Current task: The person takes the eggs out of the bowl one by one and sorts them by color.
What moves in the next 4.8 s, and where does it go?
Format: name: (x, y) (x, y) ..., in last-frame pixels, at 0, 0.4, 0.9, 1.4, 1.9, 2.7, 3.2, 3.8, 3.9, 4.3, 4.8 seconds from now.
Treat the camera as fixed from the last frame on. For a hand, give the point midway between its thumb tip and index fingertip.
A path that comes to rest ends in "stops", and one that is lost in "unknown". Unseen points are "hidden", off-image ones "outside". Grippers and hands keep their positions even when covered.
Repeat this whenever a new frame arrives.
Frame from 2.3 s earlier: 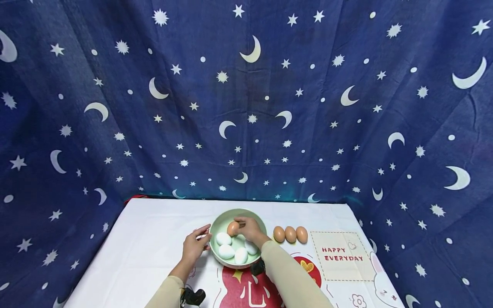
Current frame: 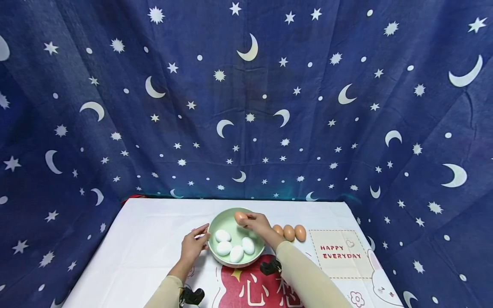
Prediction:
brown egg: (241, 218) (248, 220) (258, 227) (278, 232) (309, 226) (314, 232) (312, 233) stops
right hand: (243, 219) (249, 220) (259, 227) (282, 231) (312, 226) (318, 232) stops

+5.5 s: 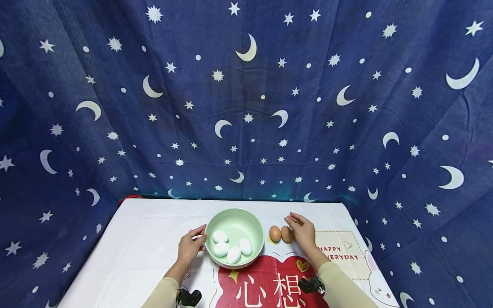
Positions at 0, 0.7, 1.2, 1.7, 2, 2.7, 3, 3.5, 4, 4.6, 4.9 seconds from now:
white egg: (246, 246) (246, 246) (246, 249) (244, 247) (243, 246) (240, 238) (242, 237) (251, 236) (268, 241) (278, 252) (279, 253)
right hand: (290, 217) (249, 234) (243, 242) (243, 247) (241, 246) (241, 238) (242, 237) (252, 234) (271, 239) (281, 251) (282, 252)

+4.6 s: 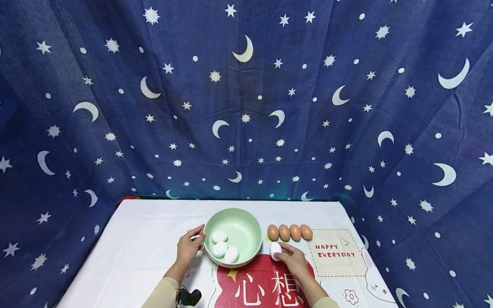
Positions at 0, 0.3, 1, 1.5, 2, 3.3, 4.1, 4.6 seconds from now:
right hand: (279, 249) (279, 250) (279, 249) (279, 249) (281, 248) (240, 240) (232, 254) (231, 254)

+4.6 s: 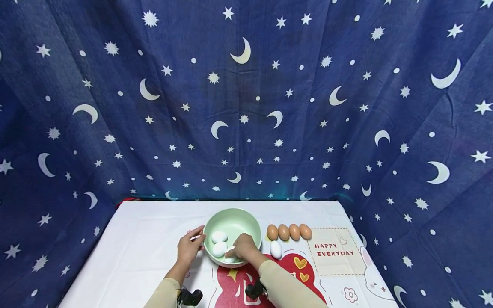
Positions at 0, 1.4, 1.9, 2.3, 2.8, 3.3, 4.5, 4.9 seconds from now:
white egg: (231, 252) (239, 241) (258, 244) (280, 246) (293, 250) (290, 251) stops
right hand: (231, 254) (239, 239) (259, 240) (283, 243) (295, 249) (293, 250) stops

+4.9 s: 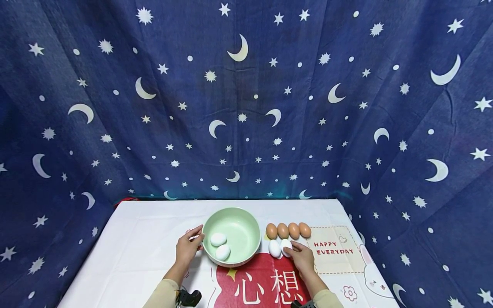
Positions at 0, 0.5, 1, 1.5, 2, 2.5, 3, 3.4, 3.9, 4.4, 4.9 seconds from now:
white egg: (219, 240) (219, 240) (219, 240) (219, 240) (219, 240) (219, 240) (217, 240) (217, 240) (217, 240) (219, 233) (231, 235)
right hand: (290, 247) (291, 246) (295, 242) (268, 220) (226, 227) (221, 232) (218, 237) (216, 239) (216, 238) (219, 232) (232, 233)

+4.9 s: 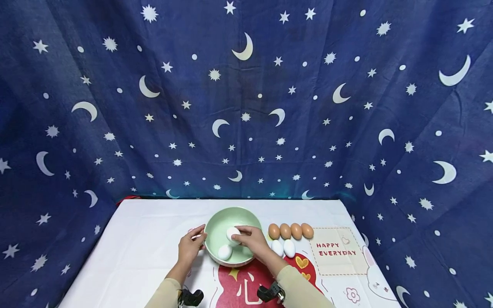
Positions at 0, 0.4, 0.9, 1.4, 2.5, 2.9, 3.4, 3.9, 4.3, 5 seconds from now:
white egg: (233, 235) (251, 242) (285, 245) (303, 250) stops
right hand: (234, 233) (253, 240) (287, 243) (306, 246) (306, 247) (305, 247) (306, 246) (306, 245) (306, 245) (311, 238)

